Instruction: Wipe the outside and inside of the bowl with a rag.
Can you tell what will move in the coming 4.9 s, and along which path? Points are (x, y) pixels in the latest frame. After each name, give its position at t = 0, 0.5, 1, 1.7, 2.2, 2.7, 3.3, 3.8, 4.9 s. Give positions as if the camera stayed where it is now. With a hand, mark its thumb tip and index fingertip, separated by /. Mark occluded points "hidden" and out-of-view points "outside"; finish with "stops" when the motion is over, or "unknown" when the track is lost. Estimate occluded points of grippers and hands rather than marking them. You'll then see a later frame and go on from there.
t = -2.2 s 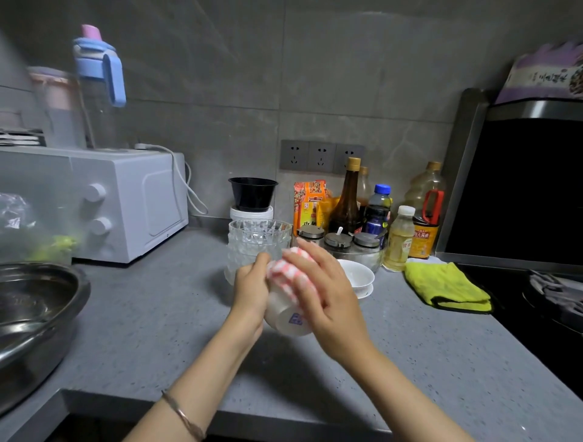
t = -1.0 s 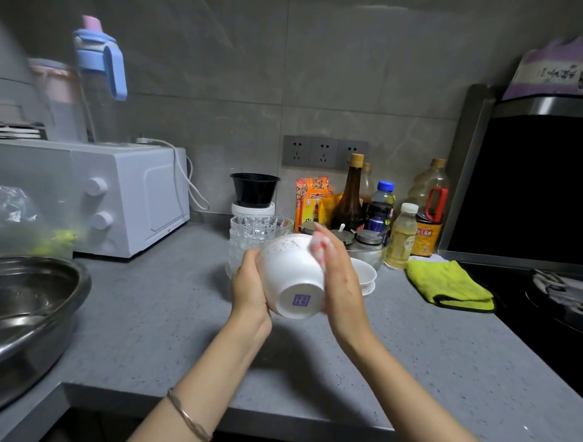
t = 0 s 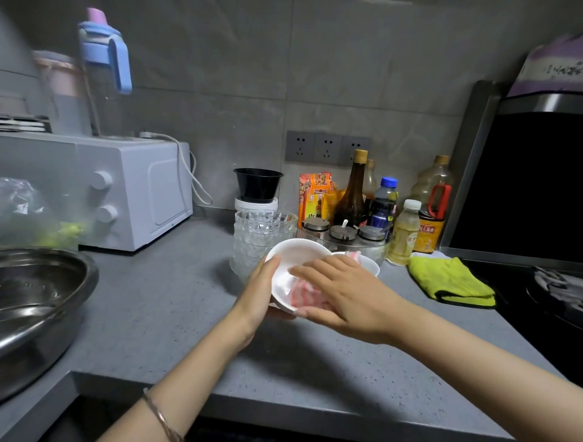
white ceramic bowl: (297, 271) (305, 271) (306, 269) (303, 289) (307, 275) (309, 269) (303, 270) (312, 273) (305, 286)
pink and white striped rag: (311, 292) (299, 311) (292, 305) (312, 301) (300, 305) (299, 301) (295, 300) (296, 302) (303, 304)
left hand: (277, 253)/(294, 257) (278, 257)/(292, 246) (287, 265)/(293, 248) (291, 267)/(298, 266) (288, 269)/(296, 260) (300, 273)/(300, 251) (294, 270)/(294, 255) (296, 270)/(299, 254) (280, 256)/(300, 261)
right hand: (295, 307)/(293, 277) (305, 334)/(284, 304) (294, 317)/(294, 328) (321, 326)/(320, 324) (304, 317)/(300, 322) (297, 310)/(295, 311) (292, 311)/(293, 316) (288, 304)/(291, 307) (298, 339)/(293, 303)

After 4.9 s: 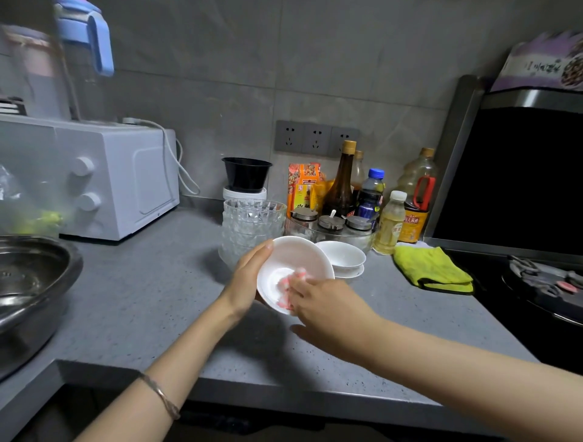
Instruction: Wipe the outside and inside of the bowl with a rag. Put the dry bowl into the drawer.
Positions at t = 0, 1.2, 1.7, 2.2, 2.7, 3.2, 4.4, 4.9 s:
white ceramic bowl: (294, 272) (282, 278) (276, 265) (279, 262) (281, 270) (262, 292) outside outside
pink and white striped rag: (292, 290) (329, 243) (297, 257) (286, 265) (273, 262) (323, 325) hidden hidden
left hand: (269, 244)/(290, 248) (272, 236)/(286, 252) (256, 235)/(282, 243) (256, 225)/(284, 245) (259, 243)/(282, 257) (241, 249)/(248, 266) outside outside
right hand: (287, 323)/(282, 289) (302, 268)/(303, 251) (292, 273)/(277, 240) (297, 285)/(273, 258) (283, 280)/(264, 258) (316, 332)/(308, 309) outside outside

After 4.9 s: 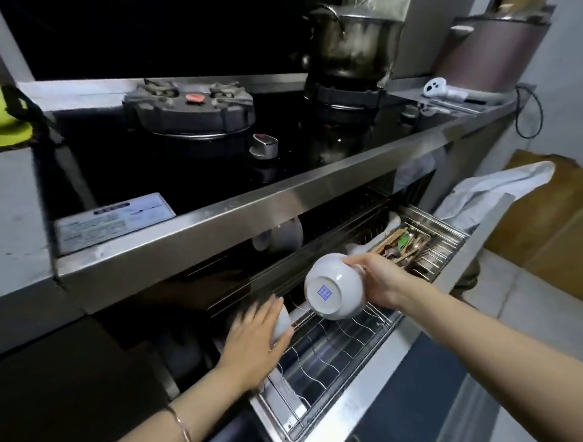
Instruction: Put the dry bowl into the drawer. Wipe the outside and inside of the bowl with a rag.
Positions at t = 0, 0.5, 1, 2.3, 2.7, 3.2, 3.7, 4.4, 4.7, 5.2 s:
white ceramic bowl: (335, 286) (306, 292) (293, 301) (291, 314) (291, 314) (291, 314) hidden hidden hidden hidden
left hand: (294, 327)/(284, 289) (288, 331)/(275, 310) (288, 329)/(276, 310) (289, 334)/(280, 301) (290, 293)/(294, 286) unknown
right hand: (343, 264)/(338, 268) (310, 271)/(308, 272) (291, 282)/(284, 287) (298, 277)/(297, 279) (320, 241)/(311, 227) outside unknown

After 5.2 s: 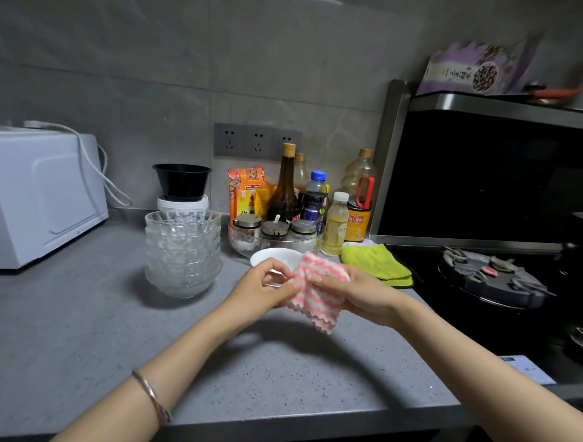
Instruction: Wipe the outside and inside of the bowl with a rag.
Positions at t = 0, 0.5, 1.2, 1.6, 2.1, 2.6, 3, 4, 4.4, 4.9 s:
white ceramic bowl: (276, 260) (276, 260) (286, 264) (279, 266) (278, 252) (225, 288) (226, 302) (227, 308) (208, 304) (212, 298)
pink and white striped rag: (318, 289) (322, 286) (334, 273) (344, 276) (337, 252) (220, 273) (221, 273) (238, 281) (211, 282) (222, 271)
left hand: (301, 283)/(290, 279) (301, 275)/(298, 277) (296, 265)/(287, 246) (294, 278)/(288, 273) (273, 241)/(282, 240) (198, 243)/(224, 255) (187, 242)/(217, 269) (198, 260)/(209, 283) (179, 253)/(187, 278) (181, 256)/(187, 271)
right hand: (311, 280)/(301, 278) (322, 286)/(311, 269) (334, 262)/(324, 267) (346, 262)/(333, 267) (346, 233)/(326, 237) (223, 269)/(221, 242) (210, 252)/(200, 246) (235, 247)/(228, 291) (219, 260)/(198, 251) (226, 242)/(202, 249)

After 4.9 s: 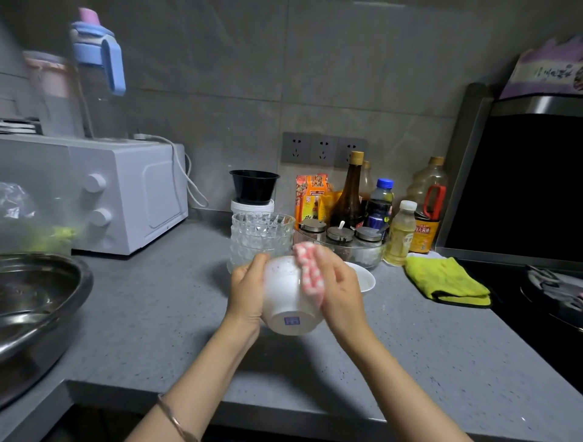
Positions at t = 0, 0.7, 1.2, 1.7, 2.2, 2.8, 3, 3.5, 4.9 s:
white ceramic bowl: (290, 295) (291, 299) (296, 301) (308, 300) (288, 291) (302, 300) (309, 301) (298, 287) (297, 285)
pink and white striped rag: (310, 271) (295, 278) (302, 281) (331, 274) (305, 280) (335, 279) (327, 279) (327, 285) (328, 275)
left hand: (267, 254)/(275, 269) (272, 240)/(287, 276) (275, 254)/(288, 270) (280, 245)/(290, 276) (265, 244)/(279, 265) (270, 260)/(285, 270) (282, 245)/(296, 277) (268, 250)/(279, 264) (265, 247)/(278, 262)
right hand: (314, 244)/(292, 249) (292, 261)/(282, 234) (305, 261)/(289, 245) (332, 243)/(320, 274) (296, 287)/(291, 247) (329, 249)/(313, 273) (323, 244)/(329, 287) (328, 270)/(323, 239) (331, 250)/(311, 242)

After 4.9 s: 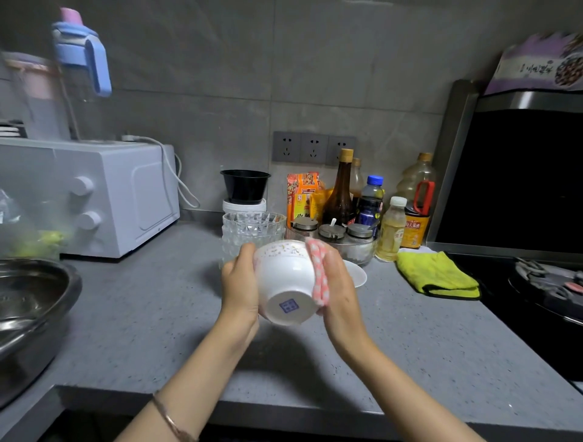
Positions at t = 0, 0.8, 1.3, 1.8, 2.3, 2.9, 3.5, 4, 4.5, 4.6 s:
white ceramic bowl: (287, 283) (299, 295) (296, 299) (291, 284) (295, 298) (279, 290) (284, 304) (292, 298) (290, 300) (285, 313)
pink and white striped rag: (318, 272) (335, 280) (320, 282) (320, 268) (320, 276) (286, 304) (297, 324) (296, 309) (287, 311) (298, 305)
left hand: (255, 246)/(268, 260) (266, 259)/(284, 270) (270, 243)/(282, 271) (260, 249)/(272, 253) (271, 270)/(305, 300) (255, 270)/(276, 278) (271, 277)/(282, 283) (271, 281)/(284, 264) (275, 286)/(281, 267) (272, 298)/(287, 275)
right hand: (320, 247)/(300, 240) (323, 246)/(311, 261) (326, 249)/(301, 259) (323, 241)/(305, 233) (329, 240)/(306, 279) (286, 340)/(272, 296) (297, 345)/(307, 329) (294, 340)/(290, 328) (302, 333)/(285, 330) (314, 327)/(302, 321)

